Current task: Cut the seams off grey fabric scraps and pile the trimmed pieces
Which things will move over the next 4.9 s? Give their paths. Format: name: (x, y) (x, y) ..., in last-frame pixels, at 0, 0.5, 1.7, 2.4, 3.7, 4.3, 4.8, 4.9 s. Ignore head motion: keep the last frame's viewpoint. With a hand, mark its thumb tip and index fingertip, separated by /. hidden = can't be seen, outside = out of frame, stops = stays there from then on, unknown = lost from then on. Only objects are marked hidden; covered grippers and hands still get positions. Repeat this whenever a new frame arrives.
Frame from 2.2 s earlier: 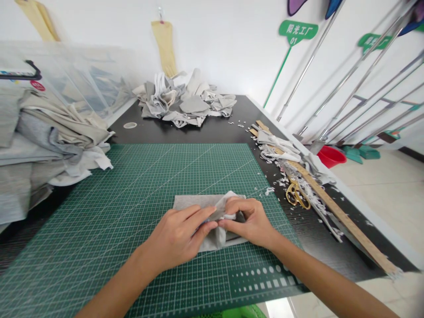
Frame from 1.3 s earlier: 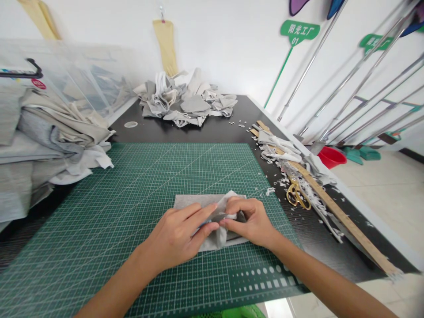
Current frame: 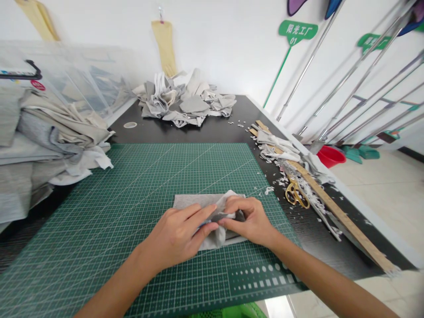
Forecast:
blue-handled thread snips: (209, 220) (209, 218) (210, 221) (209, 221) (202, 216) (196, 204) (195, 210) (195, 211)
left hand: (212, 225)/(216, 209) (210, 223)/(215, 211) (214, 228)/(217, 211) (213, 227)/(216, 210) (209, 219)/(213, 203) (204, 206)/(206, 198) (203, 213)/(206, 203) (203, 213)/(207, 203)
right hand: (219, 222)/(226, 222) (219, 222)/(227, 223) (220, 221)/(227, 220) (221, 222)/(227, 221) (219, 223)/(226, 223) (235, 219)/(238, 216) (243, 248)/(236, 245) (249, 257)/(234, 252)

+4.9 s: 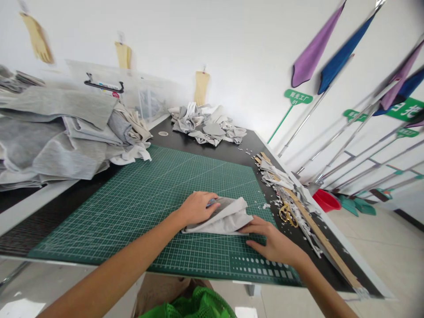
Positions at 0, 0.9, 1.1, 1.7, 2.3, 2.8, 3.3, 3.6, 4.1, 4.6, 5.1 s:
folded grey fabric piece: (222, 218) (221, 213) (219, 214) (219, 216) (215, 227) (219, 228) stops
blue-handled thread snips: (212, 202) (211, 200) (211, 197) (212, 198) (216, 190) (222, 198) (218, 202) (219, 205) stops
left hand: (219, 205)/(221, 200) (219, 202)/(221, 199) (219, 198)/(220, 196) (219, 199)/(221, 196) (222, 191)/(224, 189) (227, 203)/(235, 197) (222, 208)/(230, 200) (223, 209)/(230, 201) stops
right hand: (249, 240)/(239, 234) (247, 213)/(242, 212) (239, 211)/(234, 208) (233, 229)/(229, 227) (228, 211)/(220, 212) (227, 214)/(223, 217) (229, 210)/(223, 206) (228, 211)/(225, 214) (226, 212)/(226, 216) (226, 213)/(223, 213) (226, 213)/(224, 212)

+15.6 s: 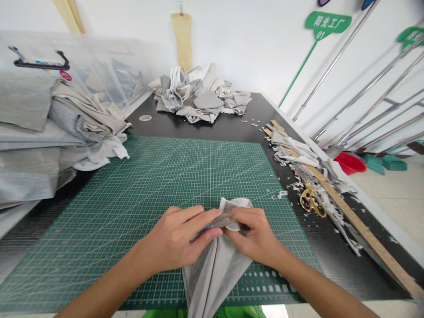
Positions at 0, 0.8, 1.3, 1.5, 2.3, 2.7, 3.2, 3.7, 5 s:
folded grey fabric piece: (217, 258) (217, 259) (217, 259) (217, 258) (216, 257) (215, 257) (215, 261) (217, 246) (213, 227)
blue-handled thread snips: (212, 224) (212, 224) (212, 227) (213, 223) (212, 223) (207, 221) (203, 207) outside (182, 258)
left hand: (215, 231)/(220, 214) (215, 231)/(219, 216) (216, 233)/(221, 214) (214, 230)/(220, 217) (213, 229)/(219, 219) (211, 223)/(216, 214) (211, 210)/(214, 200) outside/(236, 308) (173, 261)/(196, 246)
right hand: (228, 226)/(220, 229) (227, 227)/(218, 226) (227, 227)/(218, 227) (226, 227)/(217, 224) (226, 227)/(216, 223) (223, 225)/(218, 226) (222, 216)/(219, 214) (212, 208)/(210, 196) (258, 228)/(241, 229)

